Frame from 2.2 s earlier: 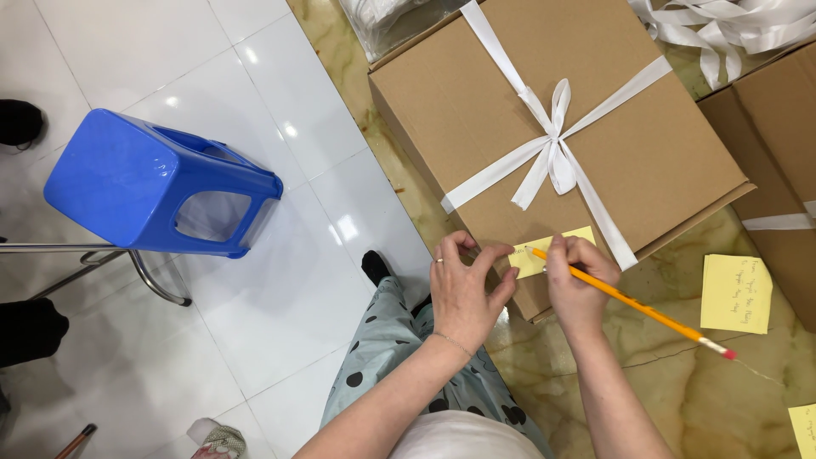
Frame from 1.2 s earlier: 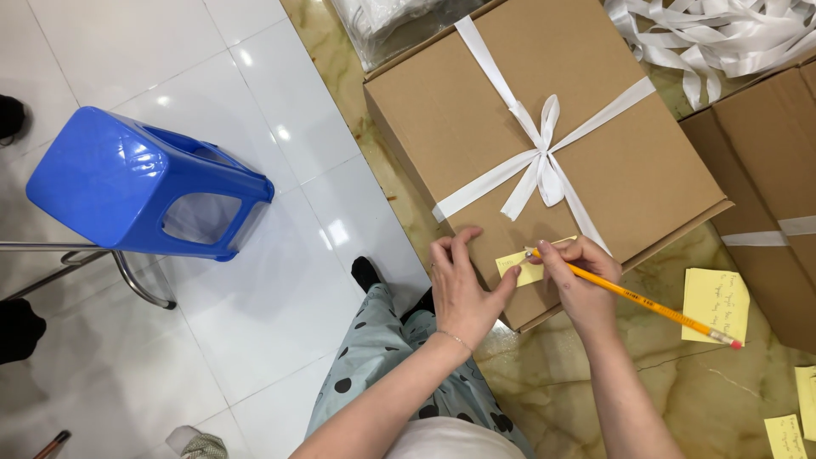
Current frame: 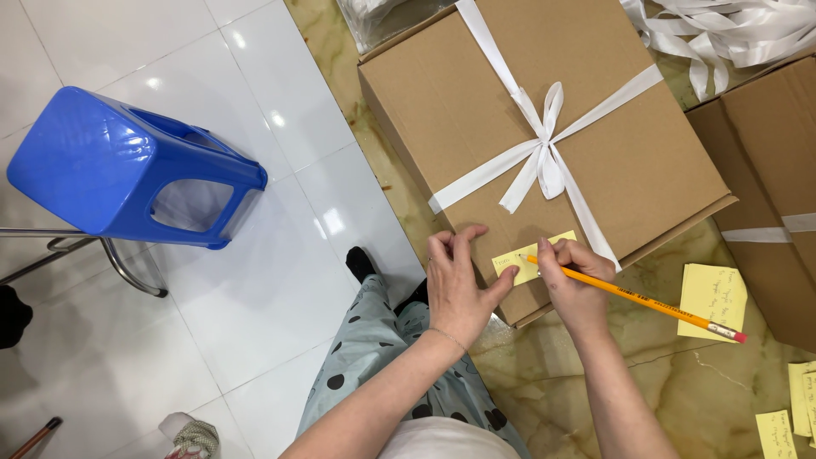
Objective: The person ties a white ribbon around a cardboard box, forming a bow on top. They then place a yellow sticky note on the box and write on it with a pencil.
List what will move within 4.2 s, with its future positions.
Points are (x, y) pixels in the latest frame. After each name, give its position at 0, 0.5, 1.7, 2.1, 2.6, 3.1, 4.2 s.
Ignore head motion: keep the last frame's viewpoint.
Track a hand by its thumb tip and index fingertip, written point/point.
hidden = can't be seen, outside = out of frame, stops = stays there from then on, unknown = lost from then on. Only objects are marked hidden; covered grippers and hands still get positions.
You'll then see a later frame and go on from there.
orange pencil with pink eraser: (634, 298) (634, 299) (629, 301) (630, 301) (633, 302) (630, 296) (651, 293)
right hand: (541, 240)/(556, 279) (544, 240)/(560, 279) (548, 234)/(562, 277) (553, 235)/(566, 276) (555, 237)/(566, 277) (550, 232)/(562, 272) (561, 233)/(576, 272)

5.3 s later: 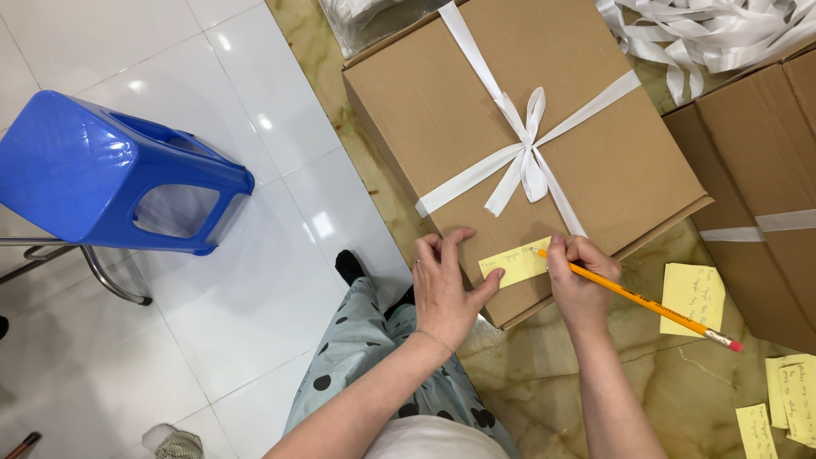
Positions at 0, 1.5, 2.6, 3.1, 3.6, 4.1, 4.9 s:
orange pencil with pink eraser: (636, 300) (639, 295) (640, 297) (647, 296) (640, 348) (593, 312) (580, 314)
left hand: (501, 275)/(468, 232) (494, 278)/(465, 234) (496, 278)/(467, 233) (496, 278)/(466, 234) (496, 280)/(477, 247) (491, 279)/(483, 252) (486, 281)/(483, 251)
right hand: (558, 239)/(570, 276) (561, 238)/(573, 273) (569, 239)/(578, 275) (568, 232)/(575, 269) (567, 260)/(578, 268) (512, 252)/(526, 286) (509, 252)/(523, 292)

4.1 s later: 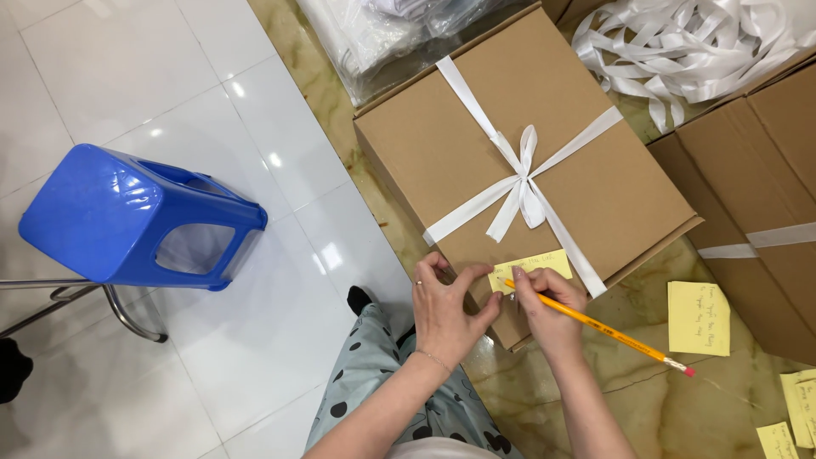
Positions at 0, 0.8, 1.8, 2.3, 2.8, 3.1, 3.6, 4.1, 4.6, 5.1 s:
orange pencil with pink eraser: (595, 325) (583, 327) (624, 332) (620, 319) (596, 313) (597, 321) stops
right hand: (515, 271)/(530, 303) (512, 271)/(528, 308) (552, 262)/(560, 298) (542, 258)/(551, 286) (513, 266)/(532, 297) (520, 267)/(536, 303) (520, 267)/(538, 302) (525, 268)/(541, 303) stops

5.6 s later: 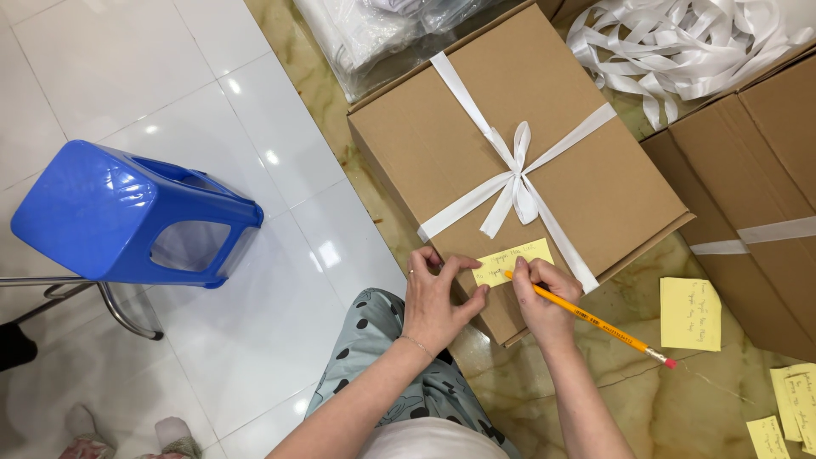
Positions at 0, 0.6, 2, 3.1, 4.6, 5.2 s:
orange pencil with pink eraser: (588, 317) (590, 317) (617, 305) (605, 304) (611, 295) (615, 294)
right hand: (523, 260)/(536, 298) (527, 260)/(539, 297) (541, 251)/(551, 285) (538, 255)/(549, 288) (540, 247)/(551, 279) (545, 250)/(558, 280)

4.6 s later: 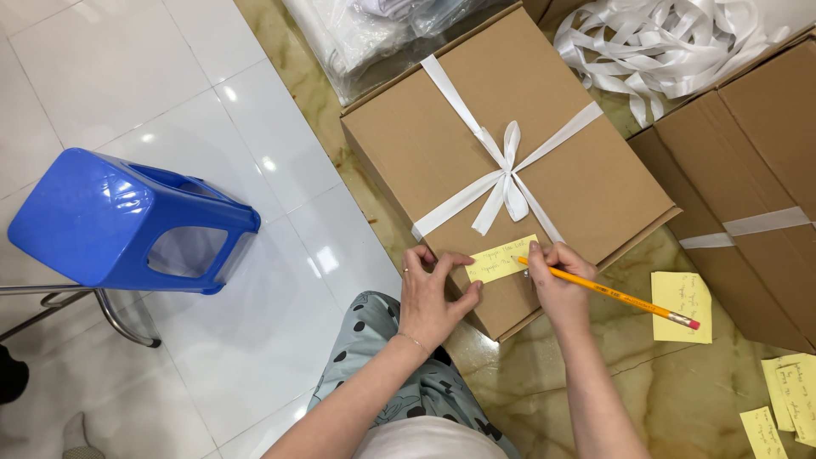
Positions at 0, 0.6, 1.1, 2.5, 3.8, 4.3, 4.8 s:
orange pencil with pink eraser: (606, 291) (610, 290) (611, 293) (616, 297) (620, 298) (629, 296) (615, 295)
right hand: (535, 245)/(547, 276) (540, 248)/(554, 277) (543, 246)/(554, 277) (551, 250)/(561, 282) (551, 245)/(557, 276) (559, 240)/(566, 272) (547, 242)/(552, 272)

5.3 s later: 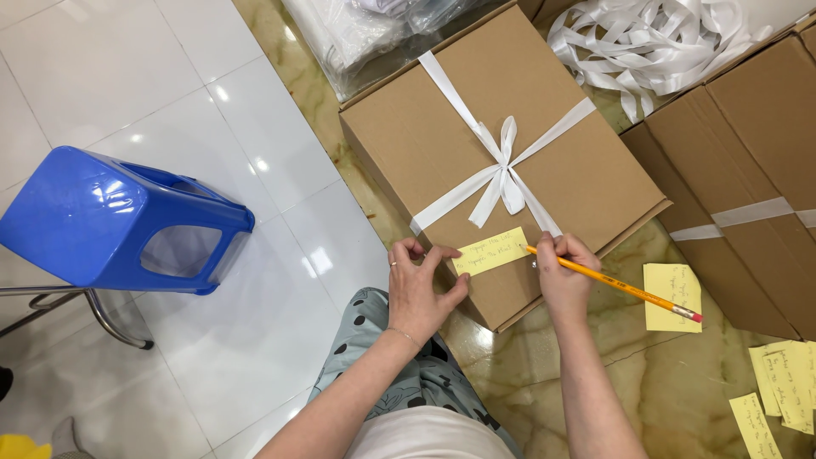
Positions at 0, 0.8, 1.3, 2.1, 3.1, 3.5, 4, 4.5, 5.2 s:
orange pencil with pink eraser: (611, 282) (609, 284) (660, 293) (713, 321) stops
narrow yellow sticky note: (491, 252) (491, 251) (503, 267) (504, 247) (528, 204) (534, 206) (537, 210) (537, 210) (554, 204)
left hand: (465, 279)/(453, 258) (463, 278)/(452, 257) (464, 270)/(465, 245) (506, 315)/(503, 263) (523, 237)/(520, 204) (519, 247)/(524, 212) (365, 96)/(351, 94) (366, 174)/(363, 165) (301, 199)/(314, 192)
right hand: (547, 239)/(553, 267) (554, 231)/(560, 260) (609, 306)/(623, 319) (533, 238)/(537, 214) (542, 179)/(545, 174) (587, 203)/(613, 173) (583, 288)/(572, 288) (573, 292)/(587, 286) (608, 293)/(627, 274)

